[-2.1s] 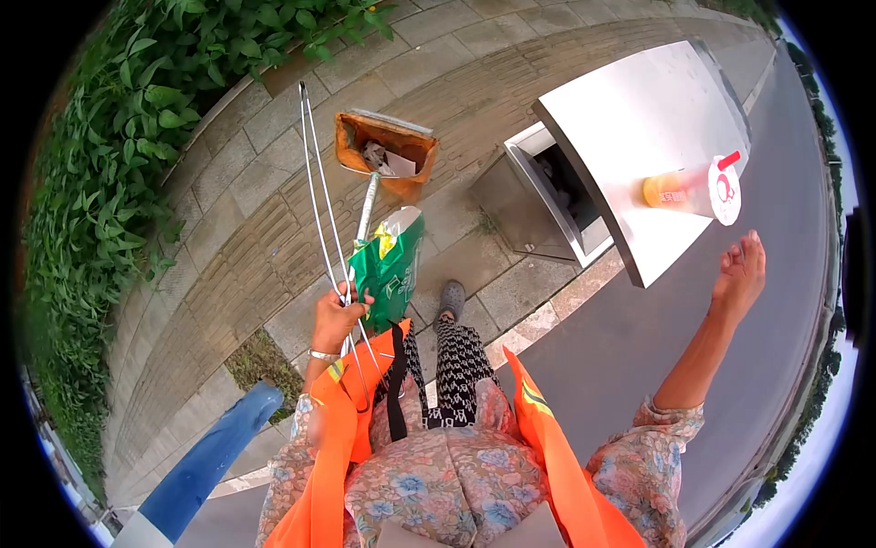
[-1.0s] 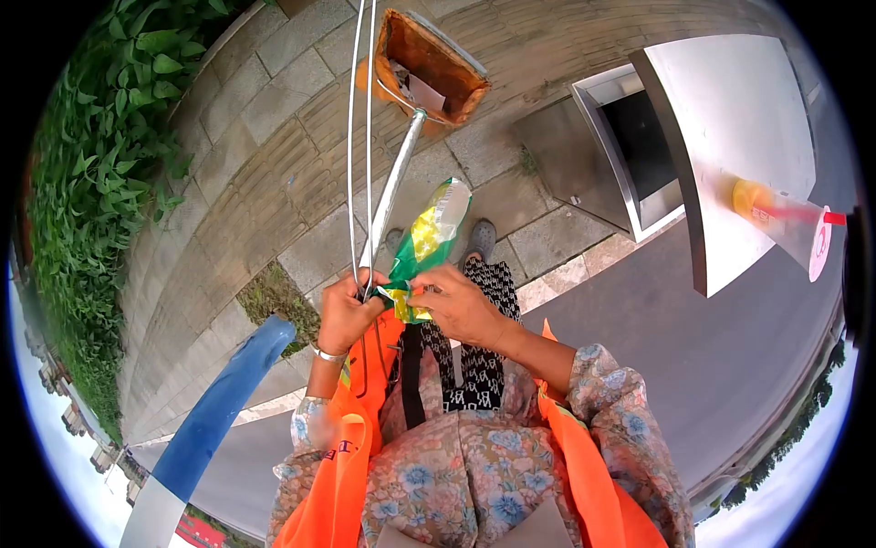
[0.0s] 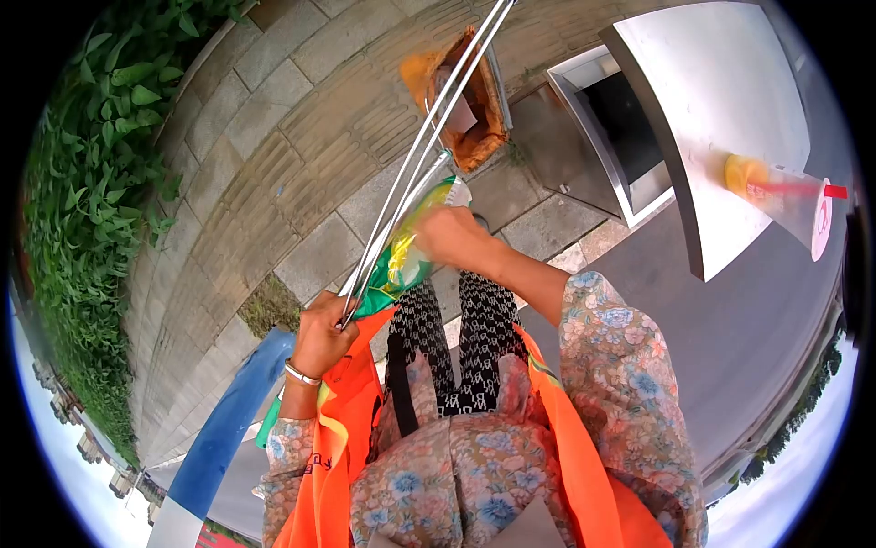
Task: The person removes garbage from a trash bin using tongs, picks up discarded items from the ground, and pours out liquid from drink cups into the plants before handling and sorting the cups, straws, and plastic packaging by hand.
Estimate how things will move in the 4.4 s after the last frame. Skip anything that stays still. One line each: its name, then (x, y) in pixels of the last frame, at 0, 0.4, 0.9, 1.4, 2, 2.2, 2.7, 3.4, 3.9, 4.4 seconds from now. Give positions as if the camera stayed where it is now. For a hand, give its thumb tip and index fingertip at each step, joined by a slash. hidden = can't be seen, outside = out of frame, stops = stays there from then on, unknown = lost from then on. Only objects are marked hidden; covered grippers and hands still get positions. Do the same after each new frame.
long metal tongs: (411, 171) (411, 170) (391, 168) (325, 211) (292, 224) (295, 216) (296, 215) (293, 246) (313, 230) (314, 240)
orange long-handled dustpan bag: (458, 103) (437, 108) (406, 109) (393, 122) (341, 134) (336, 132) (383, 146) (350, 148) (327, 143) (341, 136)
green and yellow plastic bag: (408, 249) (416, 240) (402, 234) (382, 237) (419, 233) (419, 233) (446, 219) (418, 221) (330, 274) (327, 285)
left hand: (349, 322)/(355, 305) (359, 313)/(363, 297) (367, 305)/(365, 286) (363, 304)/(365, 286) (339, 294)/(338, 269) (328, 295)/(326, 260) (332, 286)/(328, 255) (331, 271)/(333, 264) (344, 260)/(338, 278) (346, 258)/(343, 269)
right hand: (426, 239)/(433, 238) (441, 223)/(452, 221) (433, 220)/(428, 203) (403, 250)/(400, 241) (481, 240)/(485, 242) (493, 266)/(496, 268) (485, 260)/(502, 264) (435, 227)/(436, 224) (387, 285)/(382, 276) (354, 314)/(355, 302)

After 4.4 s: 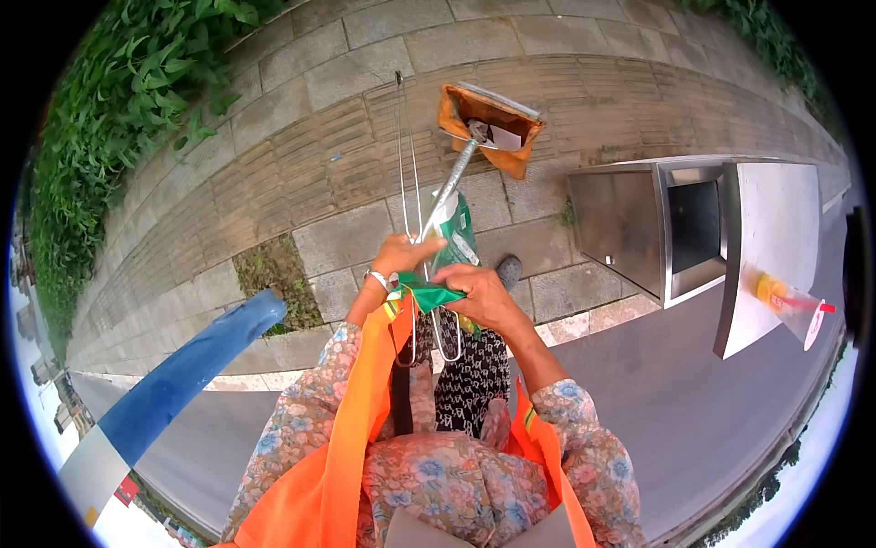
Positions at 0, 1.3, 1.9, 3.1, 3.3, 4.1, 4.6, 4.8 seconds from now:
long metal tongs: (411, 212) (405, 209) (391, 231) (459, 187) (453, 179) (411, 193) (395, 183) (410, 176)
orange long-handled dustpan bag: (489, 129) (444, 130) (440, 131) (507, 132) (509, 117) (464, 125) (463, 101) (469, 86)
green and yellow plastic bag: (449, 260) (460, 244) (427, 248) (458, 247) (455, 250) (432, 262) (445, 245) (444, 234)
left hand: (441, 243)/(426, 254) (421, 256)/(417, 267) (417, 269)/(422, 260) (469, 254)/(455, 260) (464, 262)/(453, 264) (425, 273)/(411, 271) (420, 262)/(415, 258) (417, 254)/(407, 254)
right hand: (445, 302)/(451, 290) (468, 247)/(466, 252) (448, 245)/(453, 256) (480, 208)/(490, 223) (480, 212)/(487, 225) (464, 267)/(456, 262) (471, 265)/(463, 255) (460, 260)/(461, 253)

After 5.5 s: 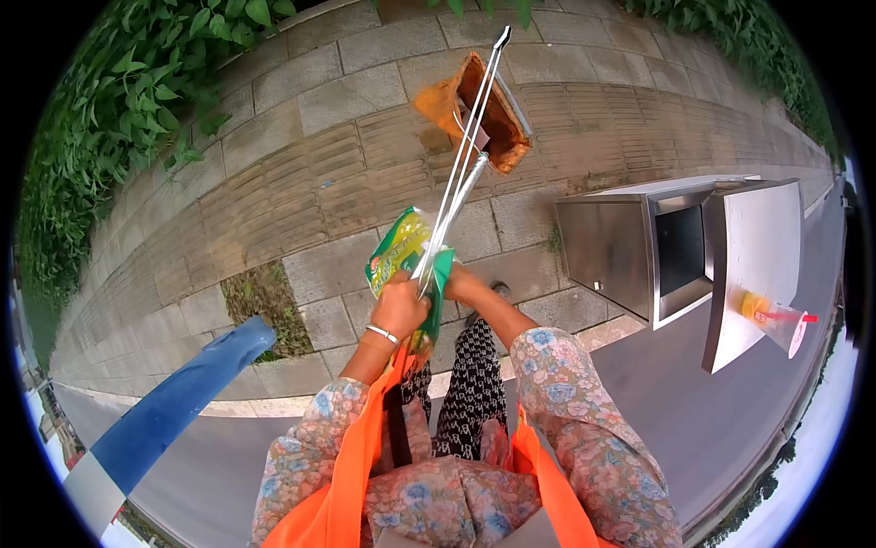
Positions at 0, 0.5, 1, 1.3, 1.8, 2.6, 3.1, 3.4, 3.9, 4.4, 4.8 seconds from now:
long metal tongs: (450, 199) (473, 209) (512, 222) (537, 228) (545, 231) (514, 225) (476, 218) (456, 185) (520, 183) (467, 176) (452, 159)
orange long-handled dustpan bag: (475, 115) (489, 140) (516, 146) (541, 147) (553, 158) (536, 159) (537, 138) (535, 112) (537, 131) (522, 117) (499, 81)
green and yellow plastic bag: (408, 267) (412, 273) (457, 282) (455, 282) (458, 292) (482, 293) (528, 282) (509, 287) (508, 331) (541, 356) (544, 331)
left hand: (423, 298)/(420, 290) (424, 309)/(427, 299) (458, 331)/(461, 320) (470, 337)/(471, 325) (474, 337)/(473, 326) (474, 335)/(474, 325) (481, 328)/(492, 313) (467, 306)/(487, 267) (449, 295)/(473, 270) (471, 286)/(468, 278) (467, 272)/(467, 258)
right hand: (433, 266)/(426, 271) (421, 276)/(418, 274) (452, 276)/(453, 274) (464, 301)/(465, 298) (466, 307)/(466, 303) (464, 303)/(464, 293) (490, 319)/(483, 295) (501, 310)/(488, 279) (474, 328)/(452, 312) (548, 350)/(534, 319) (571, 332)/(544, 294)

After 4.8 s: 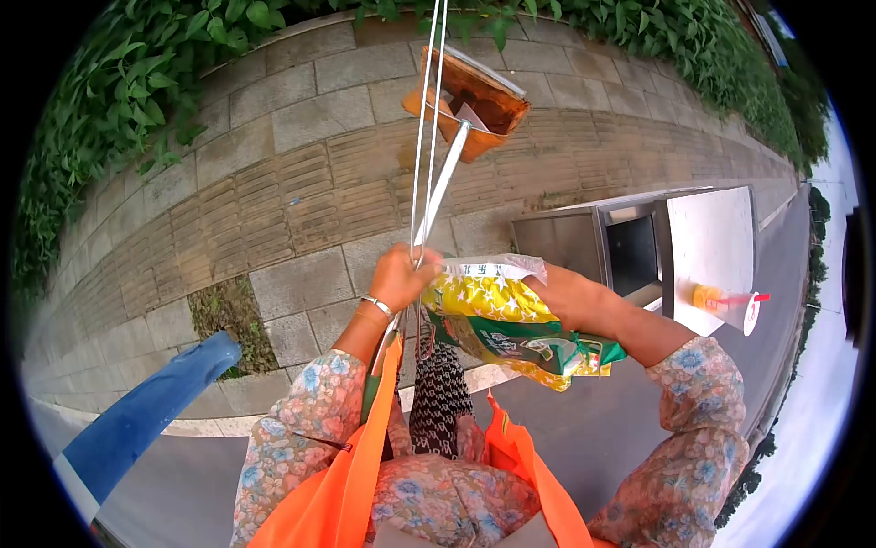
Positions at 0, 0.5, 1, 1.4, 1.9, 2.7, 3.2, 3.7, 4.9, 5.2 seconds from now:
long metal tongs: (423, 171) (417, 184) (407, 179) (393, 168) (404, 166) (421, 204) (413, 198) (420, 188) (407, 188) (405, 199)
orange long-handled dustpan bag: (467, 104) (489, 128) (452, 118) (437, 109) (452, 130) (454, 151) (441, 152) (469, 154) (449, 145) (456, 151)
green and yellow plastic bag: (506, 318) (508, 300) (513, 303) (492, 266) (491, 289) (489, 337) (489, 331) (483, 309) (509, 293) (511, 287)
left hand: (435, 271)/(434, 259) (445, 281)/(447, 244) (443, 269)/(433, 272) (429, 259)/(421, 261) (436, 282)/(445, 232) (435, 272)/(436, 275) (430, 267)/(434, 262) (441, 281)/(442, 276) (448, 267)/(442, 265) (451, 269)/(446, 268)
right hand: (531, 313)/(505, 282) (513, 279)/(496, 242) (536, 294)/(513, 255) (532, 292)/(519, 278) (512, 308)/(505, 296) (497, 323)/(488, 305) (493, 302)/(484, 285) (512, 273)/(502, 253) (532, 253)/(527, 226) (538, 255)/(542, 232)

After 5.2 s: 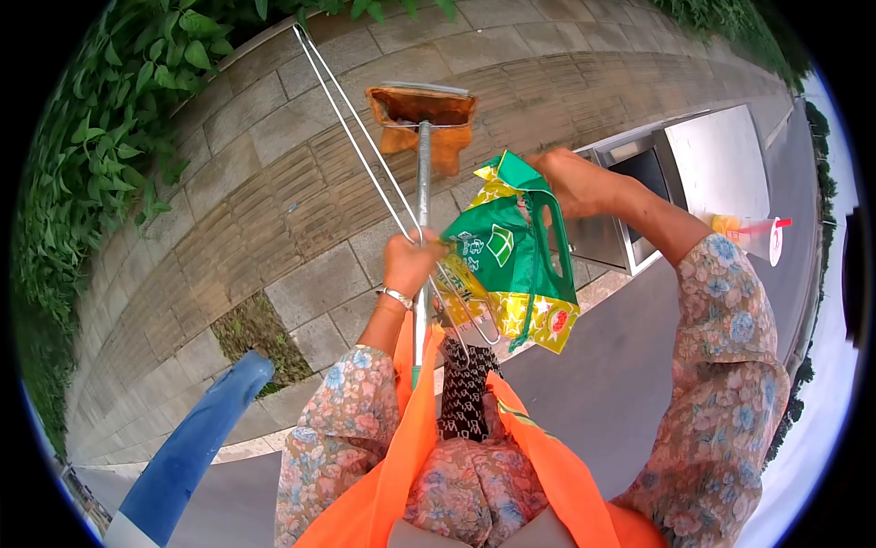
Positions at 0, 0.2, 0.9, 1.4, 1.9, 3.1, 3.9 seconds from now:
long metal tongs: (381, 185) (373, 197) (364, 202) (377, 191) (378, 191) (392, 216) (415, 198)
orange long-handled dustpan bag: (422, 123) (416, 125) (412, 138) (435, 133) (446, 131) (481, 149) (525, 159)
green and yellow plastic bag: (509, 253) (471, 253) (464, 260) (462, 274) (472, 268) (484, 248) (506, 249)
plastic drink cup with red straw: hidden (495, 185) (463, 209) (476, 234) (559, 198) (743, 156) (743, 156)
left hand: (444, 246)/(439, 246) (431, 257)/(424, 258) (415, 266)/(409, 264) (413, 269)/(412, 268) (420, 266)/(419, 265) (436, 261)/(434, 258) (452, 247)/(451, 242)
right hand: (528, 214)/(529, 189) (547, 190)/(541, 177) (484, 195)/(487, 207) (492, 220)/(499, 222) (591, 193)/(589, 199) (771, 197)/(767, 197) (554, 307)/(553, 242)

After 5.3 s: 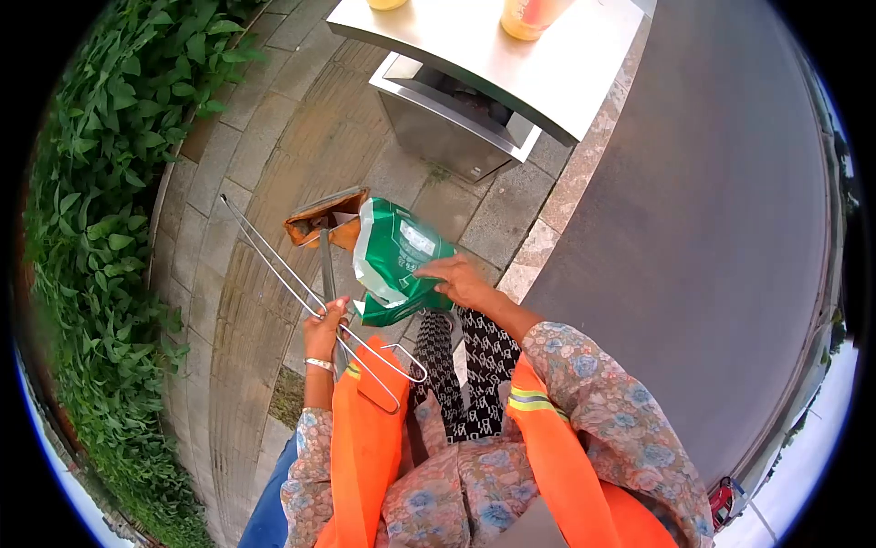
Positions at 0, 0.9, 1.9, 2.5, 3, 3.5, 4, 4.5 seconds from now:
long metal tongs: (304, 295) (380, 277) hidden (387, 238) (379, 276) (361, 298) (332, 301) (307, 318)
orange long-handled dustpan bag: (326, 222) hidden hidden hidden (390, 192) (364, 204) (311, 226) (291, 240)
green and yellow plastic bag: (400, 260) (441, 239) (470, 224) (452, 247) (447, 264) (423, 279) (386, 327) (363, 329)
curved green cucumber: hidden (571, 116) (571, 116) (581, 147) (593, 220) (482, 294) (404, 295) hidden
left hand: (342, 302)/(345, 299) (417, 285)/(416, 286) (460, 238)/(460, 237) (432, 274)/(431, 273) (431, 321)/(424, 326) (419, 357)/(407, 361) (377, 376)/(368, 373) (357, 355)/(353, 354)
right hand: (437, 287)/(420, 271) (572, 225)/(573, 219) (563, 124)/(568, 110) (576, 160)/(577, 160) (599, 198)/(579, 205) (499, 240)/(474, 259) (401, 319)/(401, 312) (400, 350)/(399, 342)

